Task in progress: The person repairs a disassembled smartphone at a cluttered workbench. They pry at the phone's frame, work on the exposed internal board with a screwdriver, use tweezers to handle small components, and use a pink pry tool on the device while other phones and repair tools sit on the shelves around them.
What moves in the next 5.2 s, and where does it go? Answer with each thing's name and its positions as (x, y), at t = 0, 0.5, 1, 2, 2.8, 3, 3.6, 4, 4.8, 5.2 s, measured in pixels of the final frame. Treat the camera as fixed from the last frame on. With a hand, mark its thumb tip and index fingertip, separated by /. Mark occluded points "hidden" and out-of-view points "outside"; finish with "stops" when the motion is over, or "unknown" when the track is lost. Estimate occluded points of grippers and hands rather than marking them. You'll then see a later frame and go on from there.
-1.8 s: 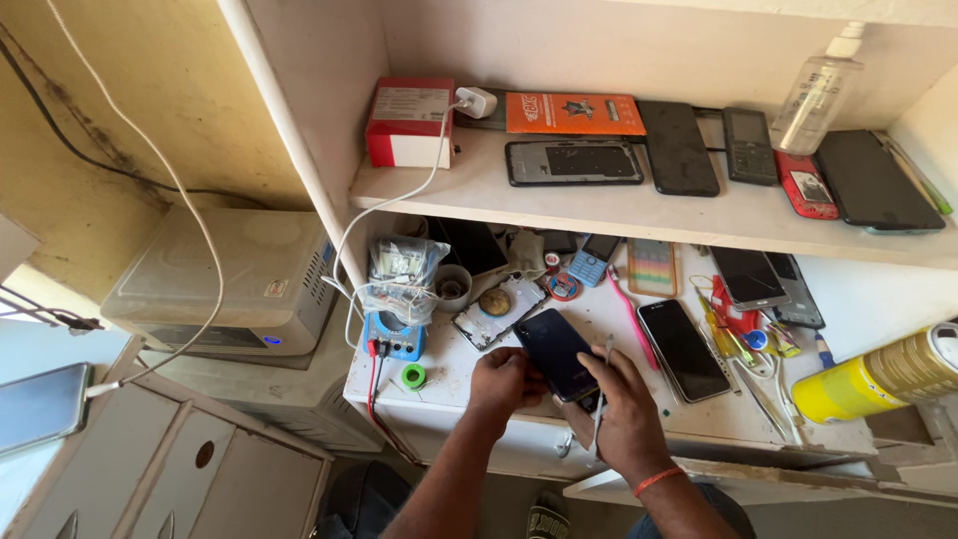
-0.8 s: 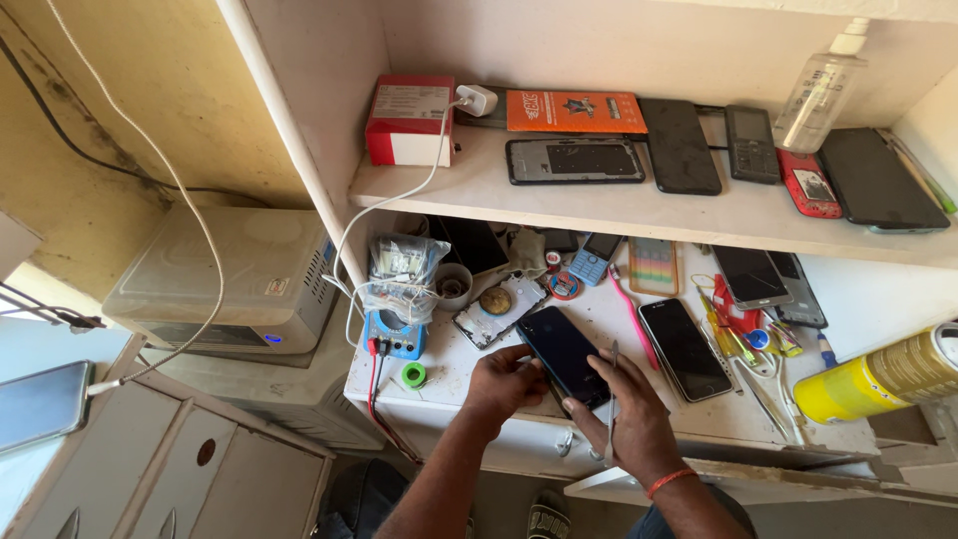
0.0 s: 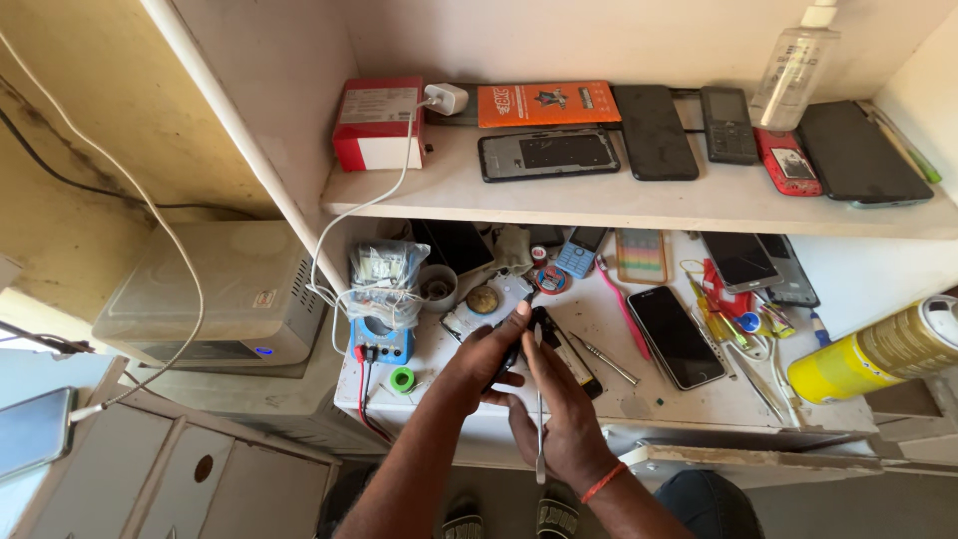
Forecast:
dark blue phone back cover: (516, 335) (496, 343) (486, 339) (459, 322) (472, 343) (508, 366) (506, 365) (508, 364) (506, 362) (508, 342)
flat metal pry tool: (539, 407) (537, 415) (567, 421) (585, 410) (586, 411) (590, 407) (589, 408) (592, 404) (615, 417) (620, 414)
left hand: (520, 307)/(517, 336) (508, 320)/(500, 352) (477, 292)/(483, 343) (457, 305)/(473, 322) (475, 333)/(488, 339) (498, 359)/(509, 362) (487, 368)/(482, 345) (485, 369)/(481, 347) (530, 417)/(517, 383) (517, 386)/(511, 366)
right hand: (515, 401)/(529, 334) (512, 405)/(508, 346) (535, 407)/(553, 374) (560, 404)/(576, 374) (563, 402)/(579, 371) (565, 401)/(582, 371) (564, 398)/(586, 369) (565, 398)/(588, 367) (589, 412)/(595, 378) (591, 418)/(594, 382)

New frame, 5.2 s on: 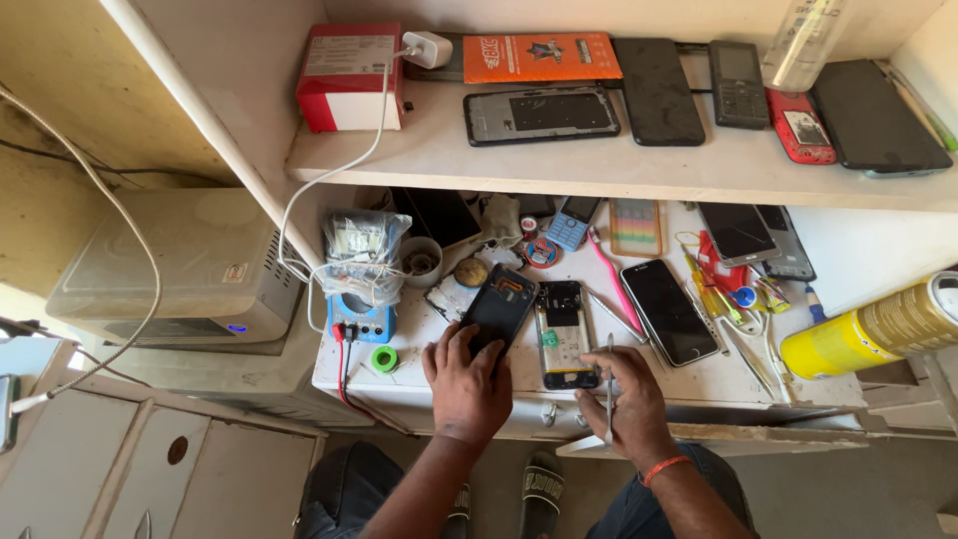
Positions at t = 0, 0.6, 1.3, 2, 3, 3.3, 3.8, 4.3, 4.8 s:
flat metal pry tool: (609, 389) (621, 411) (623, 412) (663, 352) (610, 293) stops
left hand: (505, 362)/(499, 341) (537, 362)/(513, 323) (536, 365)/(516, 317) (533, 377)/(507, 322) (529, 374)/(509, 321) (518, 373)/(507, 321) (533, 377)/(505, 319) (523, 381)/(506, 320) (519, 377)/(506, 320)
right hand: (580, 393)/(583, 357) (579, 395)/(586, 369) (579, 391)/(587, 368) (631, 349)/(635, 342) (588, 330)/(601, 314) (566, 393)/(552, 332) (541, 391)/(559, 326) (570, 383)/(570, 319) (579, 379)/(579, 315)

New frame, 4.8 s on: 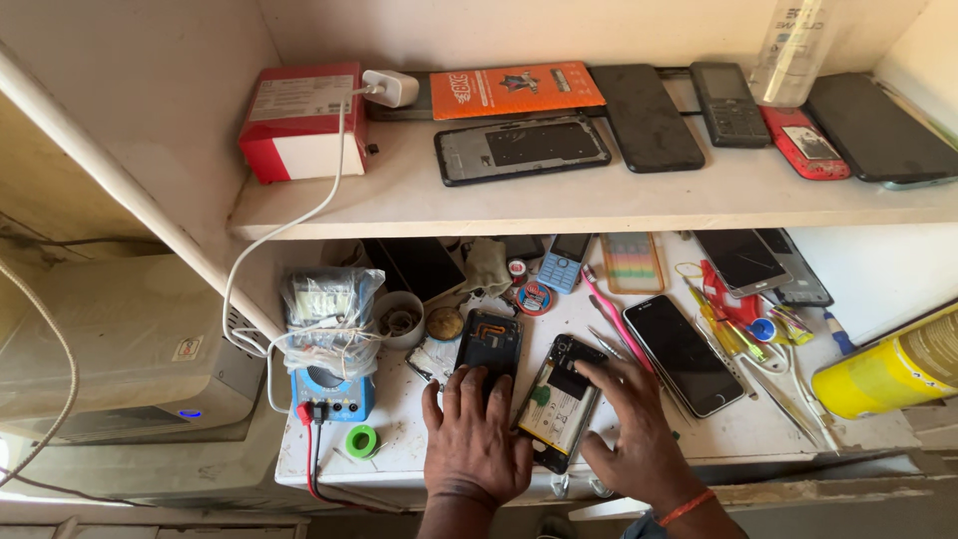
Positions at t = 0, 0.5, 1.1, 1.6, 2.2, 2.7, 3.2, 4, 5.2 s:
dark blue phone back cover: (485, 361) (485, 361) (461, 344) stops
opened smartphone body with exposed battery: (560, 403) (567, 408) (554, 387) (552, 388) (552, 388) (552, 388) (552, 388) (549, 373) (557, 374)
silver precision screwdriver: (612, 350) (612, 350) (612, 350) (660, 386) (669, 384) (701, 377) (703, 359) (632, 381) (525, 385)
left hand: (522, 440)/(501, 375) (519, 434)/(499, 373) (526, 427)/(498, 377) (521, 431)/(497, 381) (518, 427)/(486, 385) (523, 429)/(496, 390) (519, 425)/(490, 374) (509, 430)/(476, 386) (516, 426)/(475, 368)
right hand: (589, 436)/(581, 363) (564, 477)/(585, 369) (588, 400)/(623, 361) (658, 395)/(664, 389) (656, 384)/(670, 393) (687, 368)/(708, 360) (689, 351)/(701, 353) (613, 360)/(610, 360) (547, 367)/(555, 333)

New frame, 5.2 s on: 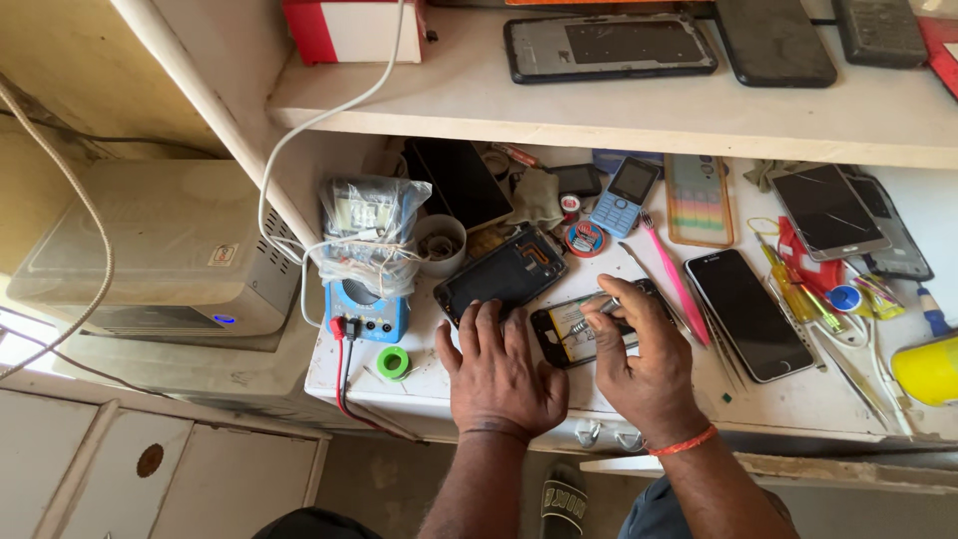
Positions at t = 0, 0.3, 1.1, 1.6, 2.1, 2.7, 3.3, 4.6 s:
silver precision screwdriver: (602, 311) (601, 310) (580, 311) (580, 314) (581, 307) (571, 299) (577, 305) (590, 301)
left hand: (548, 372)/(510, 309) (545, 374)/(513, 312) (548, 376)/(517, 330) (546, 374)/(519, 327) (547, 376)/(523, 331) (543, 374)/(518, 322) stops
right hand: (591, 314)/(605, 278) (594, 315)/(607, 279) (557, 322)/(581, 268) (573, 327)/(571, 277) (558, 319)/(578, 262) (552, 320)/(562, 249) (555, 321)/(568, 255) (577, 314)/(586, 252)

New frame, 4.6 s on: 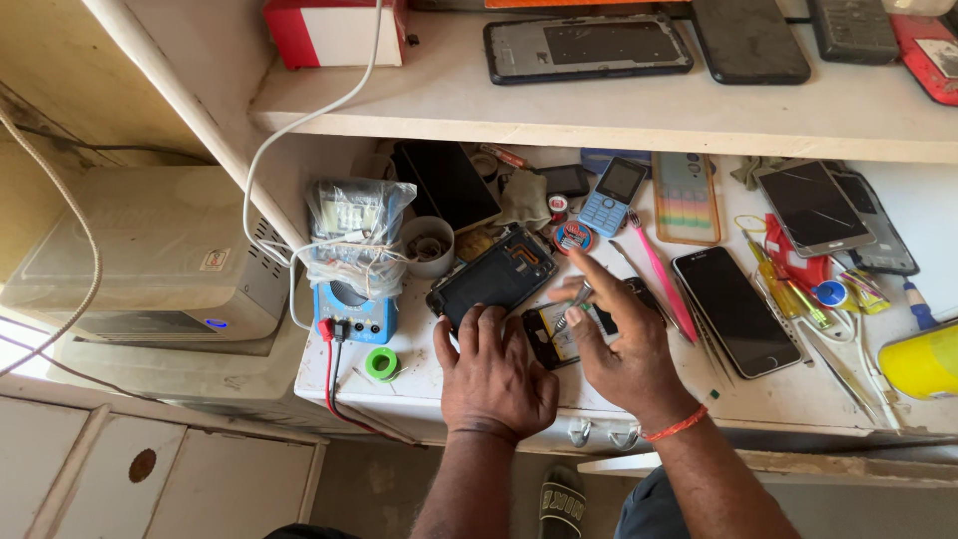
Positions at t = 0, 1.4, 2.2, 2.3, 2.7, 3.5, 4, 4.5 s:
left hand: (538, 375)/(509, 317) (551, 378)/(507, 302) (525, 454)/(490, 419) (438, 421)/(446, 416) (394, 387)/(426, 409) (388, 388)/(435, 419) stops
right hand: (566, 313)/(573, 251) (572, 310)/(578, 254) (573, 316)/(585, 253) (564, 318)/(581, 257) (567, 318)/(578, 259) (583, 321)/(585, 263) (576, 315)/(593, 255) (558, 324)/(562, 262)

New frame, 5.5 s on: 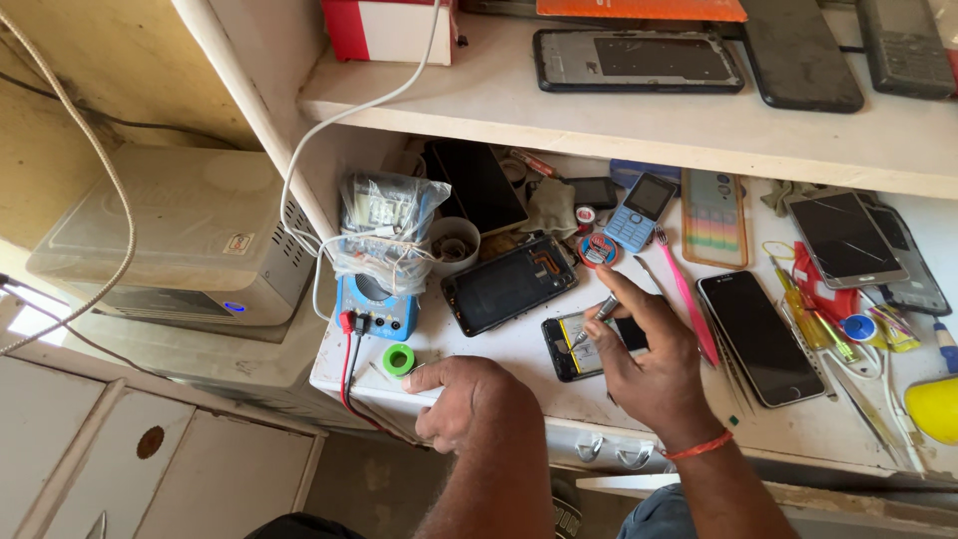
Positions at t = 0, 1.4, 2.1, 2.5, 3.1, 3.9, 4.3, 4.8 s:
silver precision screwdriver: (599, 317) (598, 312) (584, 312) (577, 316) (561, 311) (573, 305) (589, 303) (572, 305)
right hand: (591, 323)/(602, 265) (591, 321)/(615, 263) (576, 326)/(594, 272) (572, 328)/(587, 275) (553, 328)/(559, 278) (565, 321)/(578, 270) (578, 314)/(594, 261) (558, 322)/(575, 264)

